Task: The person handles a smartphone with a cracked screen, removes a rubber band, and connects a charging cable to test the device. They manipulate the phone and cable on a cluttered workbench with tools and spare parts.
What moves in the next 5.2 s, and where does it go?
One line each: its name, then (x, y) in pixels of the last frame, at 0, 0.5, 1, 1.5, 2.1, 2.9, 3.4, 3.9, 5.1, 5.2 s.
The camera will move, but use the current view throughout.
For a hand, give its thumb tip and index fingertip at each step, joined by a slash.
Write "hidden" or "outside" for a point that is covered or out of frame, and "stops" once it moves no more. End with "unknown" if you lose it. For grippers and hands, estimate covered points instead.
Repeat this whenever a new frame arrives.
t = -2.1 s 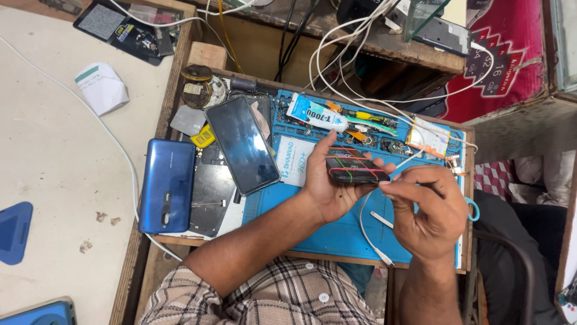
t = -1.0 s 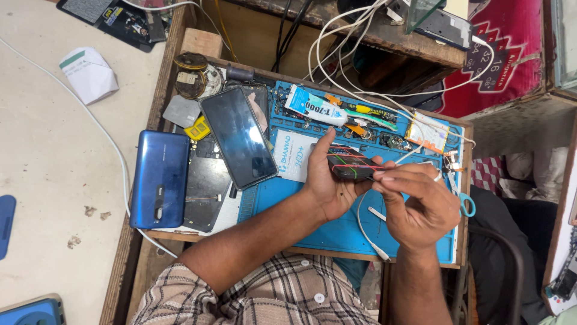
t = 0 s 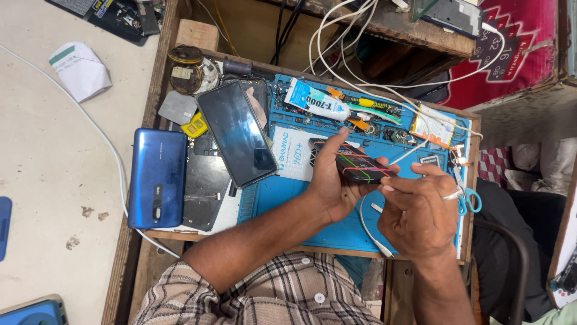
thin metal pick tool: (382, 186) (379, 181) (379, 180) hidden hidden (389, 187) (380, 185) (377, 188) (398, 197) (392, 198)
left hand: (339, 129)/(362, 151) (331, 128)/(363, 151) (330, 129)/(363, 149) (335, 130)/(361, 148) (323, 123)/(352, 143) (333, 128)/(371, 154) (331, 130)/(363, 154) (334, 131)/(362, 156) (336, 121)/(377, 148) (334, 125)/(374, 149)
right hand: (386, 176)/(387, 191) (373, 180)/(388, 174) (373, 174)/(382, 172) (381, 174)/(378, 178) (412, 203)/(409, 200) (389, 186)/(394, 179) (375, 185)/(383, 178) (382, 176)/(381, 183) (398, 201)/(404, 193) (391, 196)/(397, 190)

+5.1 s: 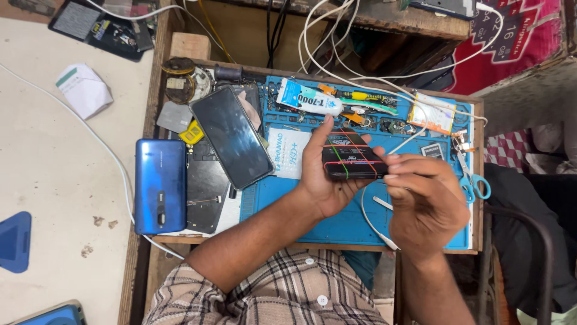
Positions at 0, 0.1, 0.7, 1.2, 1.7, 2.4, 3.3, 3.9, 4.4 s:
black smartphone wrapped in rubber bands: (351, 157) (348, 156) (347, 157) (347, 156) (352, 156) (347, 168) (363, 173) (363, 178) (361, 181)
thin metal pick tool: (384, 179) (380, 181) (371, 176) (372, 176) (396, 163) (406, 134) (425, 128) (428, 137) (419, 139)
left hand: (323, 114)/(367, 135) (322, 118)/(364, 138) (323, 120)/(362, 144) (324, 120)/(358, 141) (322, 120)/(356, 143) (346, 151)/(363, 152) (302, 180)/(306, 176) (271, 112)/(284, 103) (264, 113)/(283, 94)
right hand: (385, 183)/(391, 175) (377, 179)/(384, 173) (368, 177)/(376, 170) (369, 172)/(377, 170) (412, 165)/(405, 164) (418, 138)/(410, 135) (445, 129)/(434, 126) (446, 142)/(430, 146) (438, 142)/(424, 147)

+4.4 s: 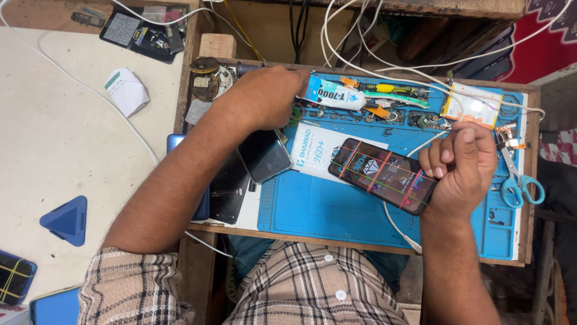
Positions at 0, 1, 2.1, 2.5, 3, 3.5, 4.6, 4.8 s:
black smartphone wrapped in rubber bands: (382, 175) (375, 170) (345, 150) (379, 157) (373, 177) (370, 142) (360, 134) (365, 142)
thin metal pick tool: (450, 129) (420, 118) (430, 142) (434, 151) (426, 144) (419, 139) (367, 171) (369, 173)
left hand: (281, 106)/(300, 86) (297, 120)/(313, 94) (366, 180)/(372, 171) (364, 159)/(385, 143) (366, 177)/(397, 160) (374, 172)/(398, 128) (372, 154)/(385, 117) (372, 162)/(393, 130)
right hand: (472, 132)/(455, 138) (439, 117)/(424, 123) (362, 163)/(358, 154) (435, 146)/(431, 145) (403, 171)/(406, 166) (444, 127)/(432, 124) (368, 180)/(366, 171) (394, 176)/(393, 172)

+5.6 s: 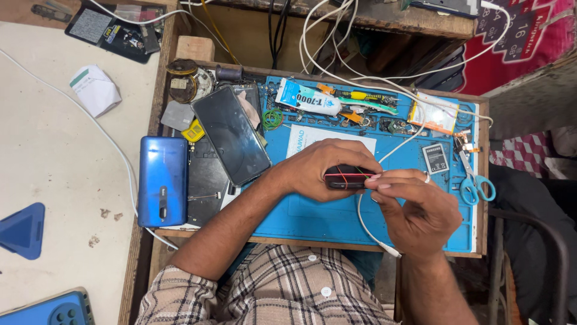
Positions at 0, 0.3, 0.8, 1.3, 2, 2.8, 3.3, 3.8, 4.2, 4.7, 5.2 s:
black smartphone wrapped in rubber bands: (348, 177) (348, 176) (350, 172) (355, 172) (353, 171) (353, 170) (353, 169) (353, 169) (355, 171) (359, 171) (360, 173)
thin metal pick tool: (371, 188) (368, 186) (365, 182) (379, 179) (366, 177) (369, 176) (365, 174) (367, 174) (370, 176) hidden hidden
left hand: (356, 196)/(379, 175) (358, 195)/(379, 172) (361, 191)/(376, 170) (356, 191)/(378, 170) (360, 191)/(378, 168) (360, 193)/(379, 165) (356, 200)/(382, 165) (362, 199)/(380, 162) (358, 199)/(383, 165) stops
right hand: (372, 189)/(383, 186) (365, 189)/(378, 186) (363, 180)/(375, 183) (366, 177)/(376, 184) (365, 171)/(376, 173) (370, 175)/(379, 172) (362, 174)/(371, 170) (363, 170)/(370, 167) (364, 176)/(376, 175) (375, 170)/(375, 174) (378, 176)/(369, 173)

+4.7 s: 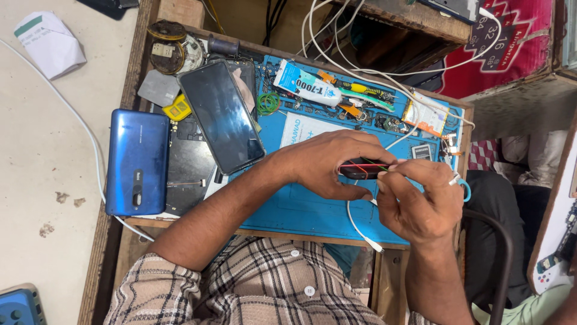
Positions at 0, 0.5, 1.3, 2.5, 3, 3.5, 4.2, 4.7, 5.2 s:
black smartphone wrapped in rubber bands: (363, 169) (363, 171) (359, 176) (364, 176) (360, 178) (357, 188) (352, 181) stops
thin metal pick tool: hidden hidden (389, 186) (401, 172) (396, 165) (374, 164) (379, 199) (369, 195) (365, 194)
left hand: (359, 198)/(393, 166) (361, 196)/(394, 169) (361, 198)/(392, 173) (365, 203)/(392, 176) (363, 202)/(391, 183) (354, 206)/(389, 193) (357, 205)/(387, 183) (357, 205)/(383, 181) (356, 204)/(378, 182)
right hand: (383, 171)/(385, 176) (387, 178)/(380, 174) (390, 183)/(399, 179) (419, 171)/(412, 170) (422, 154)/(419, 151) (376, 163)/(379, 158) (378, 197)/(387, 194) (375, 190)/(383, 189) (372, 188)/(379, 186)

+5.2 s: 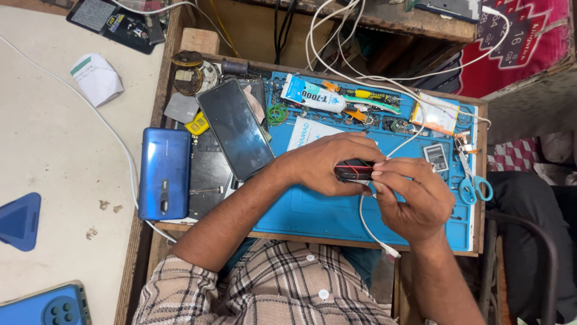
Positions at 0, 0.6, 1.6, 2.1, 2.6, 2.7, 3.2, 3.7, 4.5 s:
thin metal pick tool: (366, 181) (368, 178) (411, 179) (397, 172) (394, 184) (386, 187) (370, 185) stops
right hand: (372, 176)/(378, 173) (381, 170)/(380, 171) (419, 180)/(429, 176) (405, 173)/(413, 168) (400, 184)/(412, 177) (395, 186)/(406, 180) (375, 183)/(387, 180) (368, 183)/(384, 181) (379, 185)/(380, 188)

